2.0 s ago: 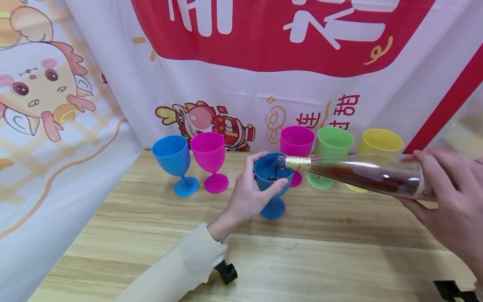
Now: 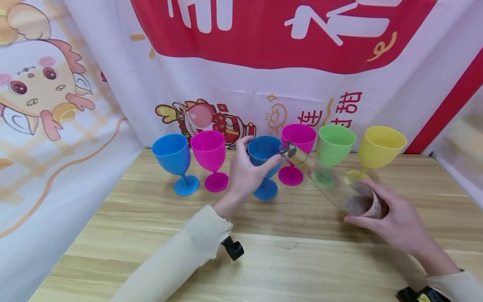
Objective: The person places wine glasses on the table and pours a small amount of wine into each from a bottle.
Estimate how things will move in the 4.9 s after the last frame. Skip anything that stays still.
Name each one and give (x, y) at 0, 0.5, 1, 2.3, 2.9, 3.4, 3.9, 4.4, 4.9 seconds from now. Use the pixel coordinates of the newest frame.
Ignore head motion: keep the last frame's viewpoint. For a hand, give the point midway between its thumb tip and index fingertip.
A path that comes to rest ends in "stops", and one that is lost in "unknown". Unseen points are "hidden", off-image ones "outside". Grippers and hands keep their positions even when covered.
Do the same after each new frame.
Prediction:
clear glass wine bottle: (341, 189) (338, 188) (340, 185) (340, 185) (339, 186) (337, 187) (335, 187) (336, 182) (333, 173)
blue plastic goblet: (265, 164) (260, 154) stops
pink plastic goblet: (211, 159) (211, 159) (211, 159) (212, 157) (218, 155) (216, 151) (215, 150) (220, 156) (226, 166)
left hand: (262, 144) (256, 134) (256, 130) (208, 139) (211, 137) (209, 129) (209, 129) (214, 136) (218, 146)
right hand: (346, 201) (342, 202) (345, 199) (345, 199) (343, 200) (342, 200) (342, 200) (346, 196) (348, 183)

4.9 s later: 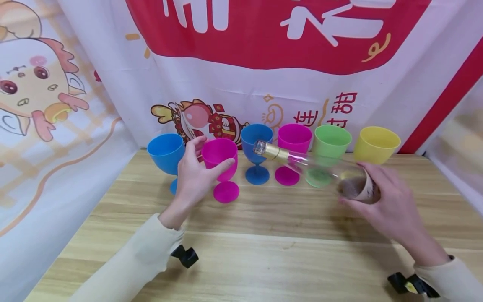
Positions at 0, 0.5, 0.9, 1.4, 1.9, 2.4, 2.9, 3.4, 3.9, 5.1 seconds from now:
clear glass wine bottle: (328, 173) (326, 166) (327, 160) (328, 160) (330, 157) (330, 154) stops
pink plastic goblet: (222, 166) (228, 171) (231, 174) (233, 175) stops
left hand: (214, 147) (220, 153) (224, 156) (227, 158) stops
right hand: (344, 183) (338, 172) (340, 164) (340, 160) (343, 162) (343, 158) (345, 157) stops

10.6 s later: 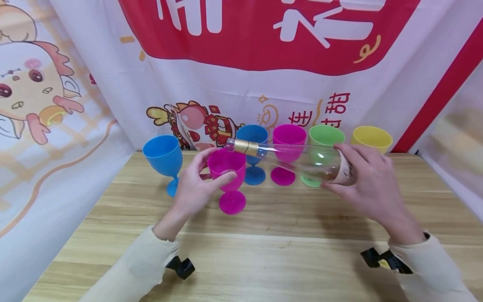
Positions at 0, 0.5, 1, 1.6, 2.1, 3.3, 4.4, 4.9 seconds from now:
clear glass wine bottle: (311, 161) (298, 161) (297, 162) (295, 163) stops
pink plastic goblet: (229, 176) (222, 166) (218, 157) (218, 153) (218, 149) stops
blue plastic goblet: (168, 164) (168, 164) (168, 164) (168, 164) (168, 164) (168, 164) (176, 168) (196, 177)
left hand: (221, 158) (214, 148) (210, 139) (211, 135) (207, 135) (155, 141) (165, 148) (187, 157)
right hand: (324, 167) (313, 172) (306, 174) stops

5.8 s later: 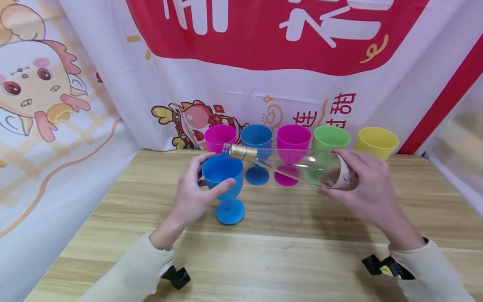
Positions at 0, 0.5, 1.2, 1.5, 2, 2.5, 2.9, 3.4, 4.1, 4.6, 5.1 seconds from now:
clear glass wine bottle: (306, 165) (315, 163) (320, 162) (322, 161) (324, 160) (328, 159) stops
right hand: (321, 172) (332, 168) (334, 163) (337, 161) (340, 158) (345, 156) (346, 156) (347, 154) (347, 151) stops

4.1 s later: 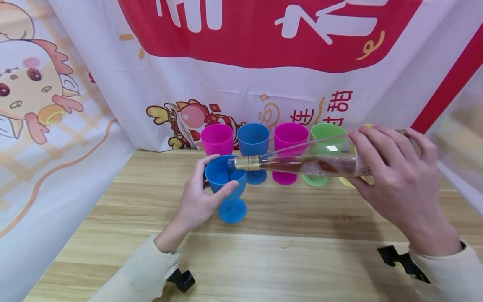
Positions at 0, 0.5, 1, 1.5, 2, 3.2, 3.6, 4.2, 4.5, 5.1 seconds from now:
clear glass wine bottle: (327, 156) (328, 156) (328, 156) (329, 155) (329, 156) (332, 155) (334, 154) (332, 155) (326, 159) (312, 171)
right hand: (345, 150) (346, 149) (345, 148) (347, 148) (347, 147) (352, 141) (353, 141) (350, 141) (345, 154) (331, 176)

